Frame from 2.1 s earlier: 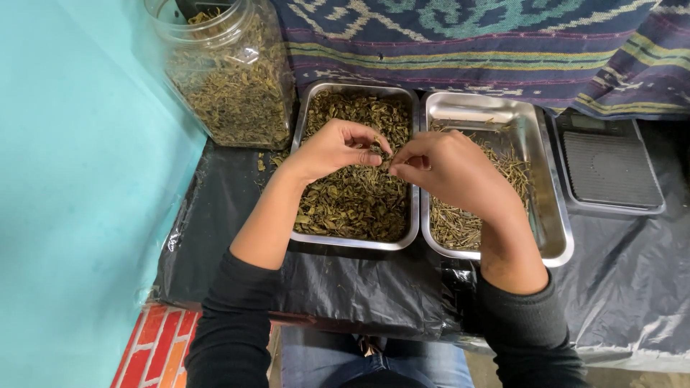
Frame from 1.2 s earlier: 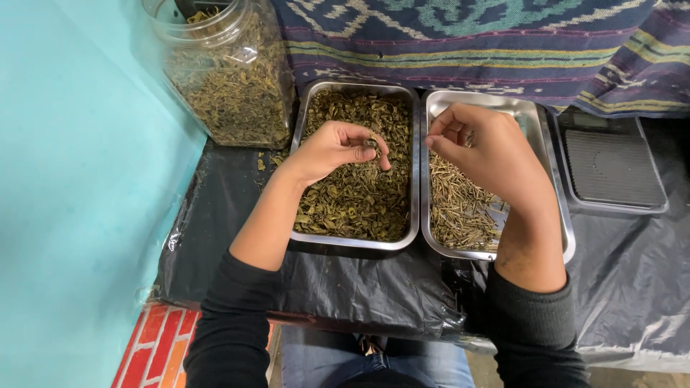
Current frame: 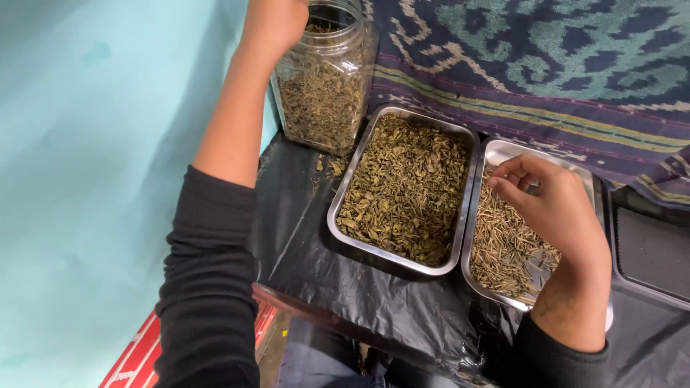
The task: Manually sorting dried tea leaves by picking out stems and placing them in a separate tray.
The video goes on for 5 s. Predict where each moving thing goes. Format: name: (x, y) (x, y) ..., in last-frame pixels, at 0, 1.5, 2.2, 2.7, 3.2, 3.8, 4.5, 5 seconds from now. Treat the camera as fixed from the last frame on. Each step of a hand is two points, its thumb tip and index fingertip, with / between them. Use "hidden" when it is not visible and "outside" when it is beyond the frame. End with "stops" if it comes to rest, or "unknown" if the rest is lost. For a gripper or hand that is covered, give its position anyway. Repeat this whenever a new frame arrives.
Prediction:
yellowish dried tea leaf: hidden hidden (405, 222) (332, 30) hidden hidden hidden hidden

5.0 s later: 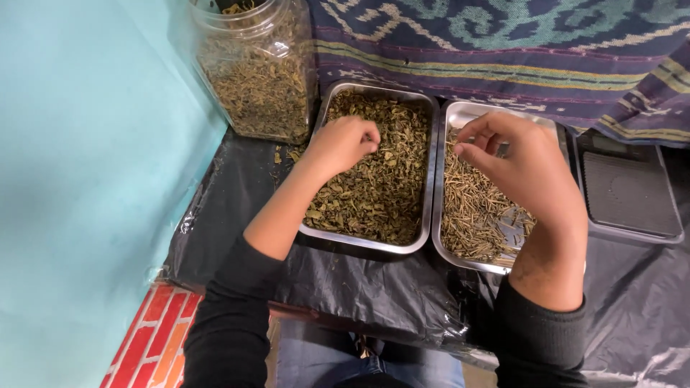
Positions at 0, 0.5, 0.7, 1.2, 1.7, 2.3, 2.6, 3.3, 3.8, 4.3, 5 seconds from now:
thin tea stem: hidden (392, 153) (404, 160) (427, 164) hidden hidden hidden hidden hidden hidden hidden
left hand: (377, 150)/(380, 150) (390, 152)/(397, 150) (401, 161)/(416, 129) (420, 163)/(435, 135) (388, 167)/(393, 175) (413, 146)/(417, 147) (412, 148)/(417, 135) (376, 185)/(368, 189) (370, 172)/(366, 185) (396, 181)/(393, 184) (395, 189)/(412, 199)
right hand: (457, 151)/(458, 147) (453, 153)/(453, 148) (435, 161)/(430, 152) (436, 164)/(436, 160) (497, 160)/(506, 139) (443, 162)/(438, 152) (424, 163)/(425, 156) (552, 154)/(539, 125) (532, 150)/(525, 125) (430, 179)/(427, 166) (494, 161)/(510, 163)

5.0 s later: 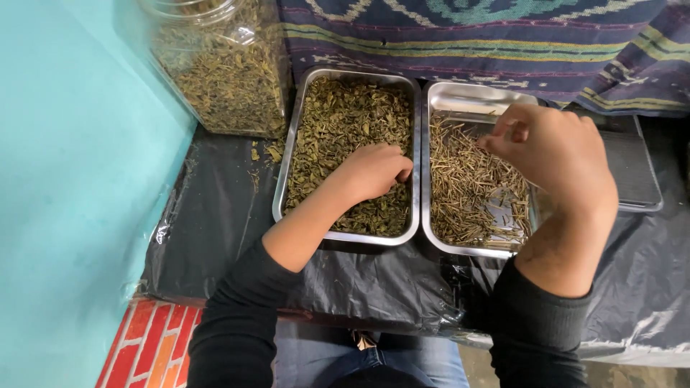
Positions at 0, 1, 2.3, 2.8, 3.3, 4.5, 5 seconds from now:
brown tea stem: hidden (403, 146) (428, 127) hidden hidden hidden hidden
left hand: (379, 177)/(397, 186) (403, 165)/(413, 141) (395, 155)/(404, 157) (377, 180)/(382, 188) (391, 194)/(386, 195) (403, 146)/(401, 148) (406, 120)/(405, 119)
right hand: (478, 142)/(495, 143) (411, 164)/(412, 162) (440, 128)/(428, 123) (491, 109)/(477, 105) (487, 109)/(478, 104) (432, 144)/(427, 142) (413, 147)/(406, 145)

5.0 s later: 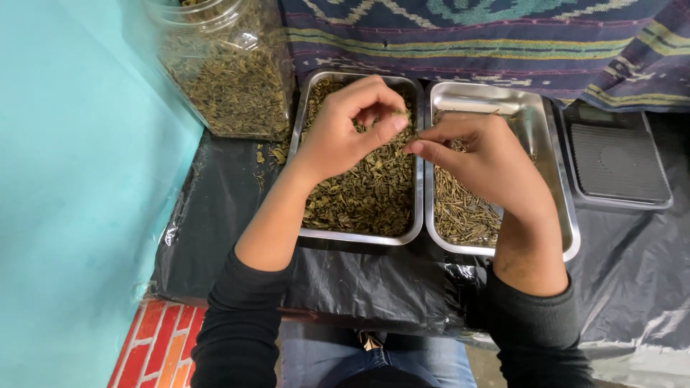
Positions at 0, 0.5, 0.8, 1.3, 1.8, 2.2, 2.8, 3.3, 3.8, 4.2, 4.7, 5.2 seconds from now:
left hand: (405, 121)/(404, 120) (348, 171)/(358, 169) (353, 171)/(350, 175) (378, 171)/(367, 176) (372, 157)/(370, 160) (378, 151)/(377, 160) (380, 161)/(386, 164) (403, 159)/(392, 168) (398, 155)/(393, 159) (358, 140)/(359, 140) (398, 158)/(385, 151) (383, 166)/(376, 161)
right hand: (413, 147)/(405, 145) (424, 158)/(421, 151) (428, 157)/(424, 144) (395, 164)/(397, 158) (472, 148)/(463, 146) (505, 135)/(506, 135) (485, 141)/(493, 124) (471, 149)/(463, 144) (415, 164)/(416, 160) (426, 171)/(426, 158) (432, 168)/(431, 152) (434, 172)/(430, 155)

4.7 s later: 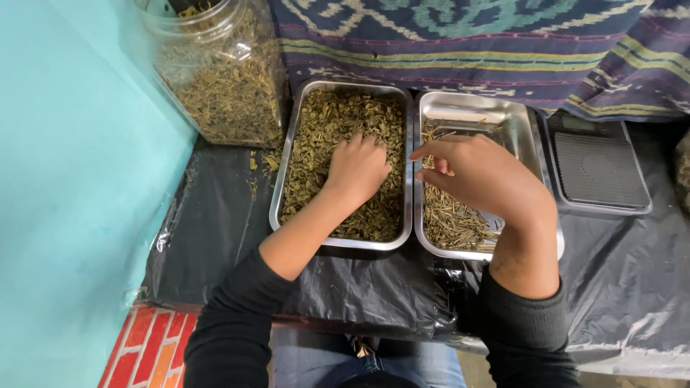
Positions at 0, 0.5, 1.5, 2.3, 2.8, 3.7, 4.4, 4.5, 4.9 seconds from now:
curled dried tea leaf: hidden hidden hidden hidden hidden hidden hidden (361, 193) (366, 170)
left hand: (389, 168)/(377, 161) (375, 175)/(368, 170) (372, 177)/(370, 181) (341, 164)/(358, 167) (354, 223)/(379, 206) (358, 204)/(352, 208) (359, 197)/(353, 205) (359, 189)/(356, 197) (366, 170)/(366, 176)
right hand: (420, 177)/(419, 163) (422, 182)/(418, 165) (471, 161)/(464, 166) (474, 147)/(466, 128) (467, 147)/(457, 125) stops

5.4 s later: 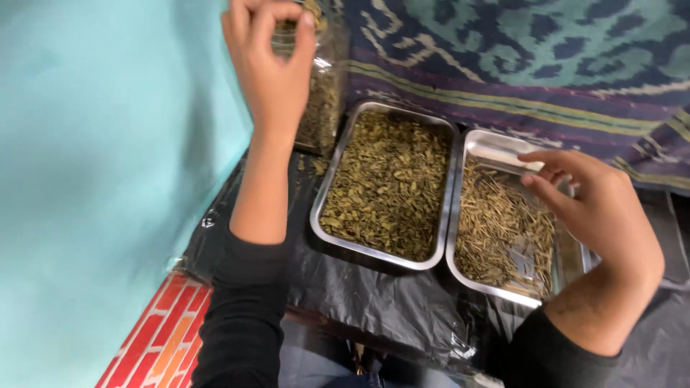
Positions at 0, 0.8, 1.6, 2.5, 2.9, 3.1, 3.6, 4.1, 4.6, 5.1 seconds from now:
left hand: (306, 21)/(298, 29) (372, 239)/(361, 230) (423, 255)/(433, 237) (421, 247)/(421, 233) (420, 240)/(424, 235) (424, 239)/(424, 232) (434, 210)/(436, 208) (438, 202)/(441, 187) (427, 185)/(431, 172) (423, 220)/(427, 207)

